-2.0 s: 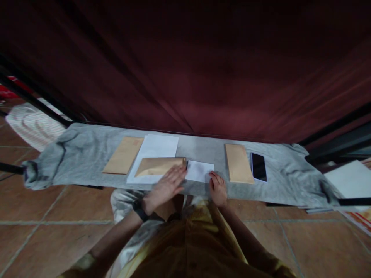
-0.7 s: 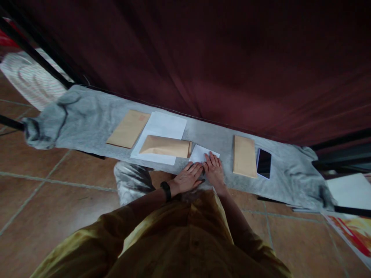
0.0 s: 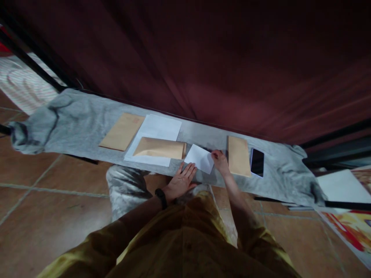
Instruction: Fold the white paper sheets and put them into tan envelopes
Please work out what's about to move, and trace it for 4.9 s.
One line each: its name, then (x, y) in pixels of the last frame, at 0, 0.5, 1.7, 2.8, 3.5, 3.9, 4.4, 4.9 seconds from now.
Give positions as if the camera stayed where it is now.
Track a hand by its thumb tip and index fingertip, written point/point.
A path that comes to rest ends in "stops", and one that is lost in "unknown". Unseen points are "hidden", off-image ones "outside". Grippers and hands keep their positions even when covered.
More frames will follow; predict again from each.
folded white paper: (199, 159) (204, 164) (204, 162) (205, 165) (206, 170) (203, 175) (202, 178) (208, 163)
left hand: (196, 185)/(197, 169) (203, 181)/(204, 167) (193, 166)/(192, 158) (199, 172)/(195, 160) (197, 170)/(195, 167) (194, 173)/(192, 172) (181, 175)/(180, 169) (169, 159)/(174, 138)
right hand: (213, 155)/(209, 155) (213, 157)/(209, 157) (203, 168)/(202, 160) (216, 166)/(217, 161) (217, 173)/(216, 168) (213, 179)/(211, 176) (211, 187)/(210, 182) (217, 172)/(216, 167)

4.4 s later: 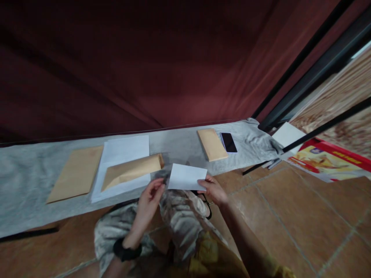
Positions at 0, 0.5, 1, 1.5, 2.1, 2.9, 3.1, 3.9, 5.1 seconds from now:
folded white paper: (187, 178) (187, 162) (177, 152) (178, 154) (179, 154) (183, 154) (185, 154) (184, 153) (176, 149)
tan envelope: (133, 170) (136, 169) (132, 167) (140, 163) (142, 161) (147, 156) (149, 156) (155, 157) (156, 156)
left hand: (164, 185)/(163, 181) (148, 177)/(146, 154) (143, 176)/(145, 151) (150, 170)/(149, 147) (153, 167)/(153, 146) (157, 163)/(166, 147) (158, 162)/(170, 146) (164, 164)/(171, 146) (165, 163)/(164, 143)
right hand: (198, 182)/(197, 178) (198, 165)/(196, 162) (186, 152)/(184, 150) (188, 151)/(187, 151) (189, 151)/(188, 151) (188, 151)/(188, 152) (187, 152)/(188, 154) (184, 156)/(184, 156) (177, 155)/(179, 153)

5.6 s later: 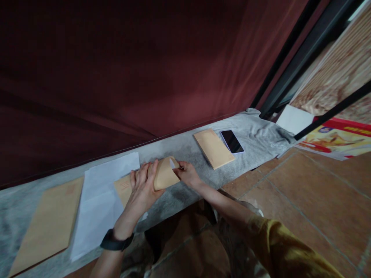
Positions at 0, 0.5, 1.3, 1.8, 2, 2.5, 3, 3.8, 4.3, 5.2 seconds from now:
tan envelope: (148, 180) (147, 181) (149, 181) (163, 150) (161, 151) (161, 158) (164, 162) (158, 173) (158, 174) (168, 167)
left hand: (162, 185)/(156, 161) (163, 185)/(158, 163) (164, 186)/(160, 164) (155, 171)/(138, 161) (164, 171)/(162, 171) (174, 176)/(172, 174) (171, 182)/(169, 178) (149, 167)/(145, 167) (141, 169)/(136, 170) (164, 179)/(162, 176)
right hand: (173, 171)/(173, 171) (174, 171)/(173, 172) (174, 174)/(174, 173) (182, 164)/(184, 160) (179, 166)/(181, 164) (177, 172)/(178, 169) (182, 168)/(182, 168) (174, 182)/(177, 180) (174, 182)/(177, 180) (182, 179)/(182, 181)

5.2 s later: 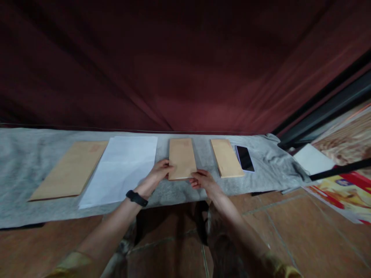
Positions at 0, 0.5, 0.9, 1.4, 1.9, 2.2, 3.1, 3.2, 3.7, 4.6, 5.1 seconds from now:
left hand: (175, 168)/(173, 165) (184, 164)/(179, 154) (183, 168)/(182, 158) (181, 181)/(190, 173) (182, 181)/(186, 177) (180, 178)/(186, 175) (192, 195)/(192, 181) (191, 197)/(194, 182) (185, 193)/(190, 176) (184, 193)/(186, 179) (188, 192)/(187, 179)
right hand: (191, 174)/(191, 176) (190, 181)/(193, 183) (192, 173)/(194, 175) (193, 173)/(194, 176) (201, 174)/(198, 172) (197, 178)/(195, 178) (200, 172)/(196, 173) (193, 176)/(189, 174) (183, 189)/(185, 175) (191, 189)/(192, 175) (193, 184)/(193, 181)

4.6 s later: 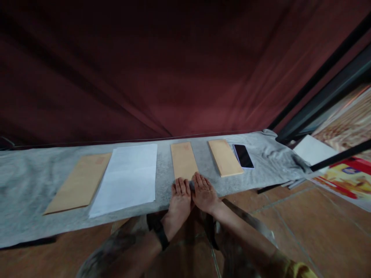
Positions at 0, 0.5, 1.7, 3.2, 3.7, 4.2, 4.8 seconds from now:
tan envelope: (184, 161) (183, 162) (183, 161) (185, 161) (184, 162) (185, 160) (195, 148)
left hand: (186, 196)/(187, 182) (190, 195)/(188, 182) (187, 194)/(192, 180) (185, 197)/(184, 182) (181, 183)/(178, 172) (183, 177)/(182, 172) (191, 174)/(190, 176)
right hand: (193, 191)/(193, 178) (195, 186)/(194, 183) (186, 181)/(180, 175) (187, 194)/(186, 180) (187, 192)/(190, 177) (187, 186)/(189, 174) (198, 171)/(201, 175)

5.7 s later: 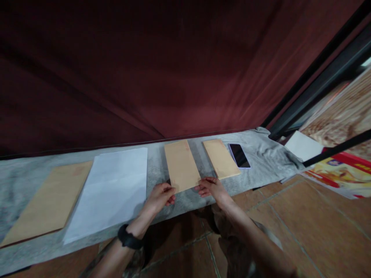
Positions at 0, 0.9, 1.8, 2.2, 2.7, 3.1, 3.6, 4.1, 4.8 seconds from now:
left hand: (180, 189)/(175, 193) (176, 191)/(176, 198) (193, 204)/(195, 192) (193, 213)/(194, 195) (191, 213)/(189, 194) (190, 187)/(187, 171) (196, 162)/(189, 155) (194, 198)/(193, 184) (189, 205)/(181, 193)
right hand: (197, 180)/(199, 184) (202, 184)/(202, 190) (203, 185)/(204, 187) (189, 198)/(185, 186) (192, 206)/(192, 187) (195, 209)/(192, 188) (196, 209)/(193, 189) (200, 204)/(195, 189) (203, 203)/(199, 187)

